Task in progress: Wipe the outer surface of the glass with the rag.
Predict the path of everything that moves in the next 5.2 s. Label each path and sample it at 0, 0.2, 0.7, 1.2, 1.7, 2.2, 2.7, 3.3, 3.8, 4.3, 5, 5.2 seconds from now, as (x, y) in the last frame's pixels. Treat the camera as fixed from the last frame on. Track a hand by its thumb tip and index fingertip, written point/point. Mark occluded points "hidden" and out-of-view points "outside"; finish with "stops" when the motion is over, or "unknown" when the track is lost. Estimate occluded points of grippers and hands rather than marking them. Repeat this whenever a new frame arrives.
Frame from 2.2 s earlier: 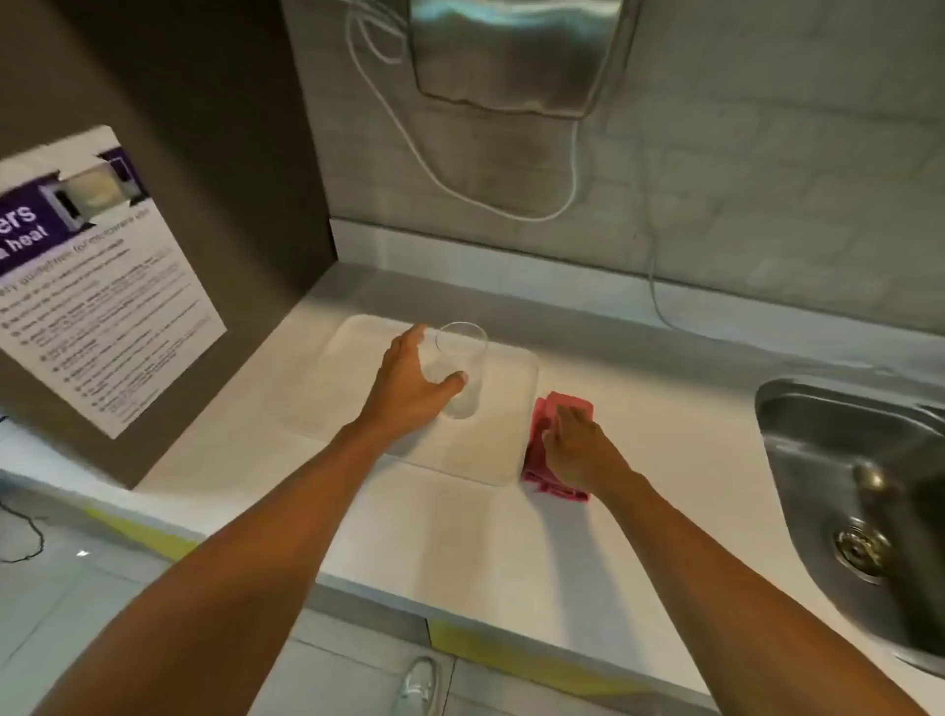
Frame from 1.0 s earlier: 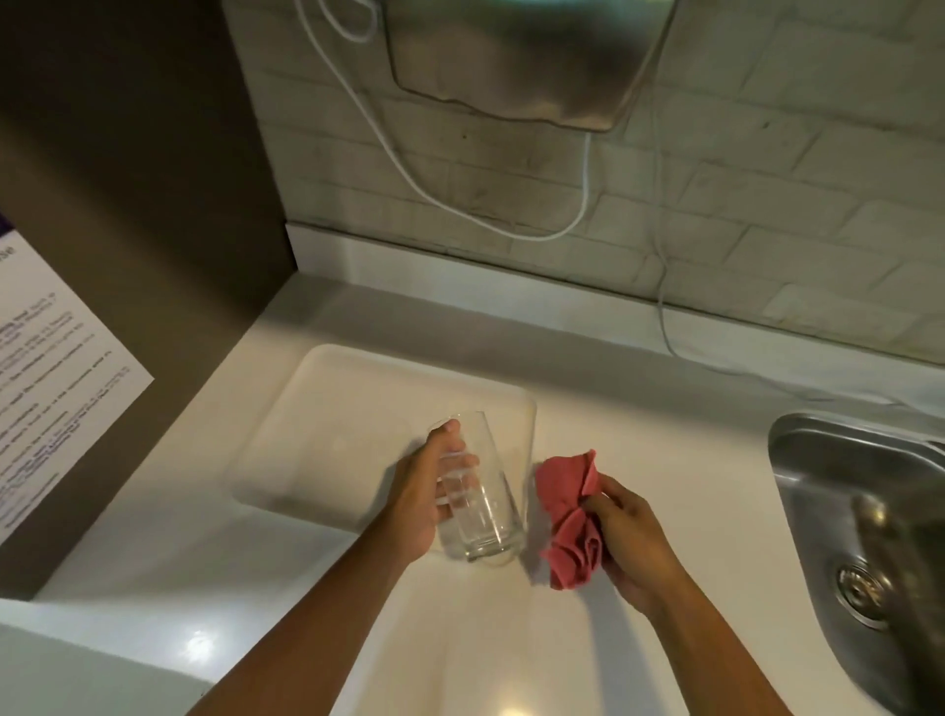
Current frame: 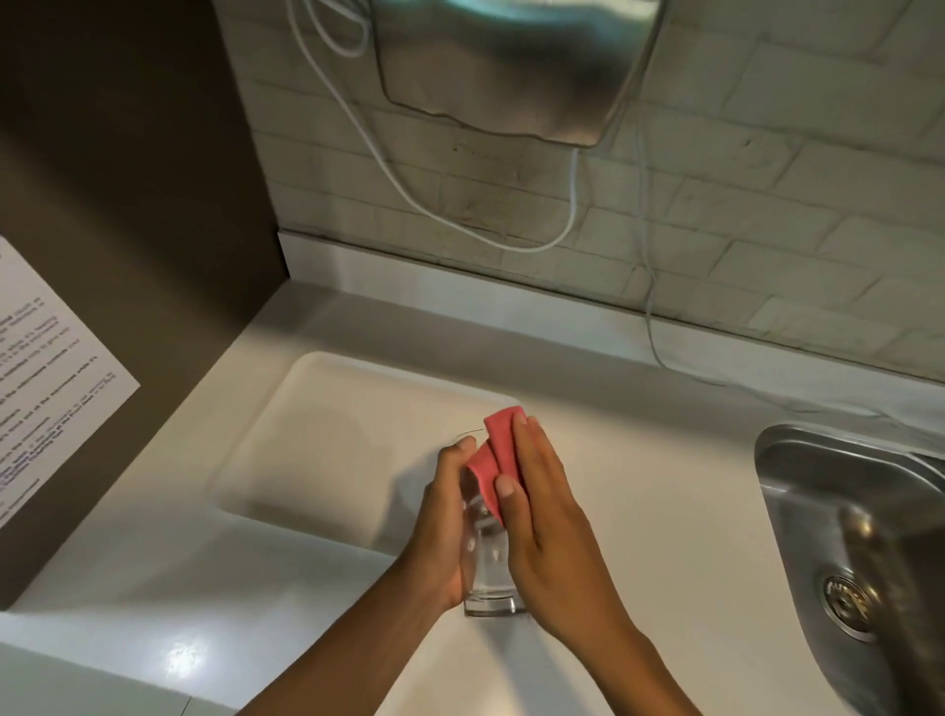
clear drinking glass: (486, 524) (476, 515) (480, 511) (464, 492) (473, 511) (451, 486) (451, 489) (457, 501) (442, 482) (449, 496) (463, 491) (480, 514)
pink rag: (498, 471) (492, 493) (501, 480) (476, 495) (490, 475) (465, 511) (462, 521) (461, 512) (461, 539) (489, 573) (476, 512) (501, 512)
left hand: (469, 437)/(513, 450) (452, 434)/(499, 455) (452, 428)/(508, 454) (435, 416)/(488, 440) (450, 426)/(503, 452) (415, 412)/(472, 441) (424, 413)/(475, 443) (429, 426)/(488, 456) (406, 415)/(462, 444) (408, 426)/(465, 457) (451, 404)/(470, 452) (448, 428)/(495, 460)
right hand: (507, 475)/(520, 414) (500, 496)/(507, 432) (508, 461)/(512, 407) (480, 496)/(482, 431) (502, 466)/(503, 410) (474, 518)/(471, 453) (473, 524)/(473, 455) (471, 527)/(460, 458) (476, 557)/(463, 483) (490, 527)/(472, 478) (490, 530)/(477, 457) (508, 491)/(506, 425)

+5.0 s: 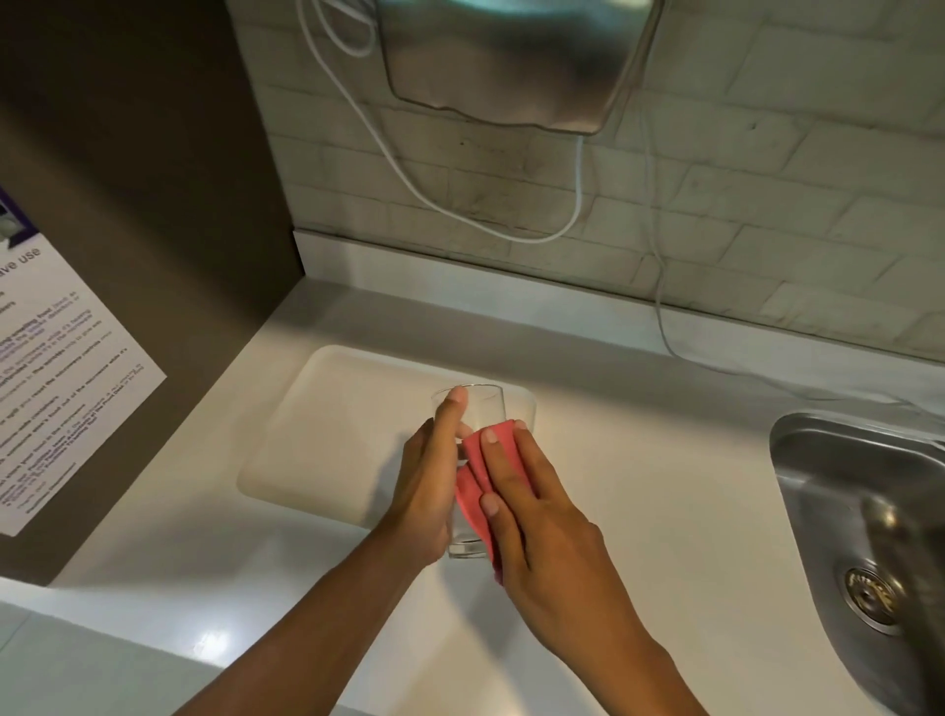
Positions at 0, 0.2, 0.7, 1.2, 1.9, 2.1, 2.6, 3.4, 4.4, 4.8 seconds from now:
clear drinking glass: (471, 471) (489, 494) (496, 493) (482, 482) (485, 467) (491, 486) (485, 485) (476, 473) (472, 486) (471, 476)
pink rag: (481, 484) (507, 487) (514, 456) (481, 467) (491, 450) (516, 480) (500, 459) (496, 490) (507, 533) (507, 518)
left hand: (459, 386)/(479, 435) (456, 411)/(504, 444) (458, 412)/(518, 427) (449, 406)/(507, 429) (444, 390)/(502, 421) (458, 404)/(508, 442) (446, 405)/(502, 436) (430, 404)/(489, 443) (427, 417)/(481, 458) (419, 412)/(486, 453)
right hand: (495, 502)/(482, 433) (513, 466)/(511, 404) (520, 443)/(528, 383) (493, 484)/(503, 411) (503, 449)/(514, 383) (520, 441)/(527, 384) (510, 454)/(515, 392) (508, 486)/(508, 424) (515, 496)/(503, 440) (515, 492)/(502, 435)

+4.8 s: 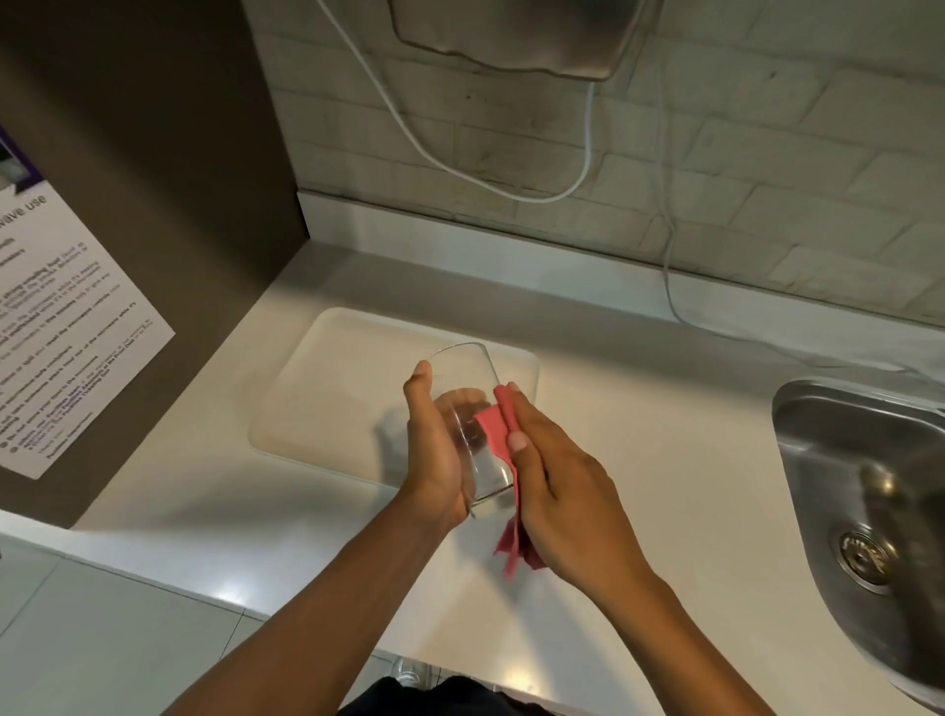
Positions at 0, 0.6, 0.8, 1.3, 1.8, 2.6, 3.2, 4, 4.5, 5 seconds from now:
clear drinking glass: (474, 428) (489, 435) (493, 430) (493, 461) (485, 460) (490, 441) (506, 438) (489, 420) (479, 403) (473, 403)
pink rag: (508, 462) (519, 473) (514, 463) (523, 473) (504, 455) (508, 446) (540, 440) (514, 435) (495, 452) (519, 483)
left hand: (423, 364)/(488, 407) (437, 364)/(497, 401) (443, 361)/(472, 394) (448, 379)/(515, 419) (442, 382)/(509, 414) (444, 364)/(515, 397) (462, 359)/(532, 395) (480, 334)/(499, 372) (445, 329)/(488, 382) (439, 327)/(480, 378)
right hand: (515, 436)/(504, 384) (530, 451)/(523, 398) (529, 459)/(525, 395) (532, 413)/(529, 366) (510, 426)/(517, 371) (518, 419)/(522, 363) (550, 375)/(550, 333) (529, 394)/(532, 346) (510, 437)/(503, 379) (527, 432)/(514, 390)

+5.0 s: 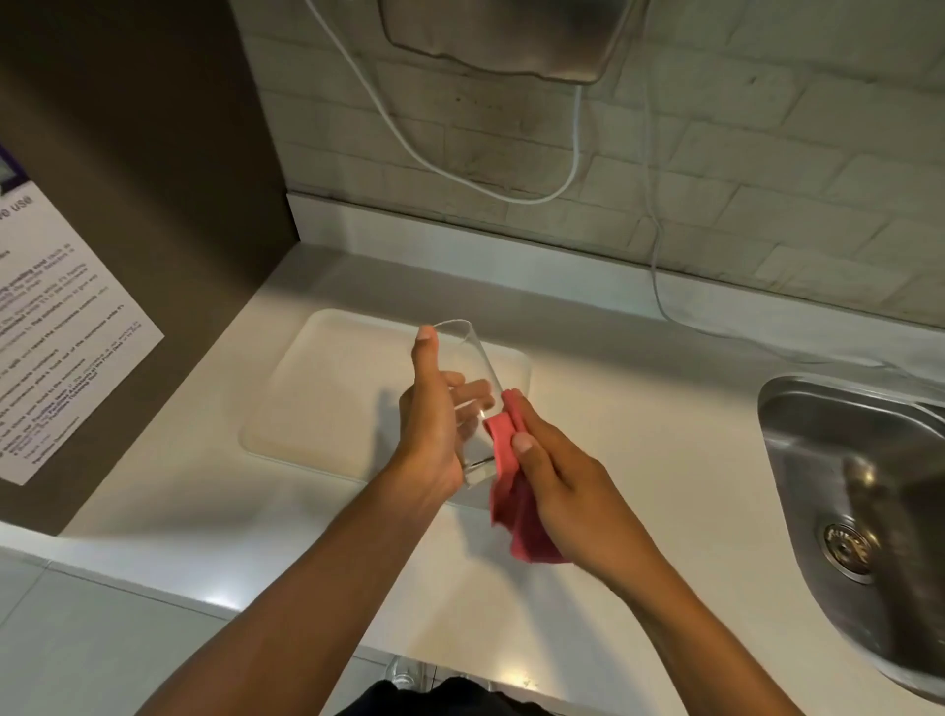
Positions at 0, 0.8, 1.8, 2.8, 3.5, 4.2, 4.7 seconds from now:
clear drinking glass: (467, 402) (481, 419) (489, 419) (471, 417) (477, 431) (497, 435) (486, 420)
pink rag: (514, 478) (522, 468) (504, 443) (487, 436) (496, 446) (526, 438) (502, 435)
left hand: (432, 326)/(474, 377) (438, 344)/(494, 401) (470, 330)/(503, 376) (431, 343)/(492, 373) (436, 355)/(498, 379) (448, 358)/(518, 392) (437, 344)/(476, 374)
right hand: (521, 428)/(508, 387) (528, 405)/(508, 378) (516, 397)/(507, 354) (493, 392)/(506, 334) (503, 393)/(511, 338) (530, 366)/(525, 323) (513, 391)/(524, 338)

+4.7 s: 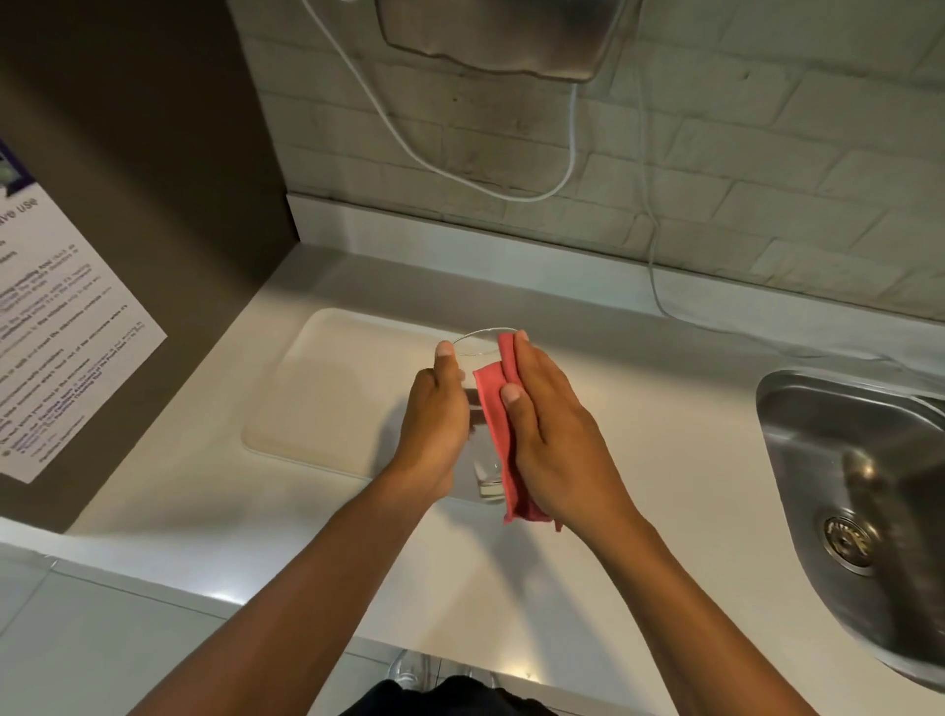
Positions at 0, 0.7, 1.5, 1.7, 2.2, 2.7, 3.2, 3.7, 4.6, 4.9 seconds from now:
clear drinking glass: (486, 415) (468, 414) (477, 416) (486, 415) (445, 386) (454, 399) (446, 385) (462, 402) (487, 371) (475, 374)
pink rag: (502, 428) (481, 441) (504, 438) (518, 438) (505, 464) (483, 402) (481, 388) (489, 418) (505, 413) (509, 420)
left hand: (437, 340)/(476, 370) (446, 327)/(496, 373) (465, 328)/(497, 375) (455, 329)/(500, 358) (408, 322)/(464, 362) (445, 351)/(505, 369) (427, 348)/(488, 366) (424, 354)/(491, 365) (521, 321)/(514, 340) (479, 313)/(507, 323)
right hand: (512, 384)/(523, 332) (487, 409)/(490, 352) (512, 382)/(509, 334) (525, 364)/(500, 338) (510, 389)/(493, 354) (487, 403)/(465, 353) (470, 407)/(458, 364) (491, 389)/(465, 353) (521, 354)/(528, 307) (522, 333)/(514, 289)

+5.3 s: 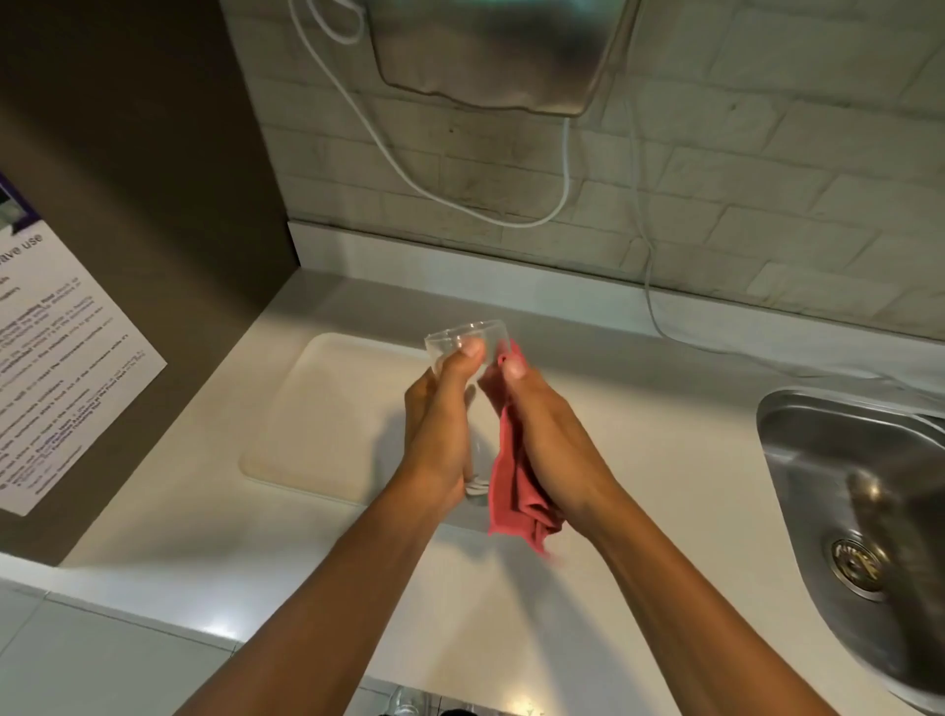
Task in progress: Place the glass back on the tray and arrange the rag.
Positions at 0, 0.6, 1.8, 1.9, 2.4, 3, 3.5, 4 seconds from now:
pink rag: (515, 455) (566, 431) (578, 448) (575, 452) (581, 445) (576, 445) (579, 520) (554, 502)
left hand: (483, 346)/(498, 347) (481, 354)/(453, 354) (555, 424)/(558, 384) (546, 416)/(551, 396) (534, 420)/(532, 417) (557, 401)/(574, 376) (560, 463)/(567, 459) (532, 432)/(543, 435)
right hand: (505, 358)/(483, 337) (587, 382)/(552, 378) (582, 410)/(568, 377) (582, 424)/(597, 356) (595, 431)/(608, 438) (596, 440)/(592, 407) (620, 491)/(611, 485) (594, 454)/(585, 451)

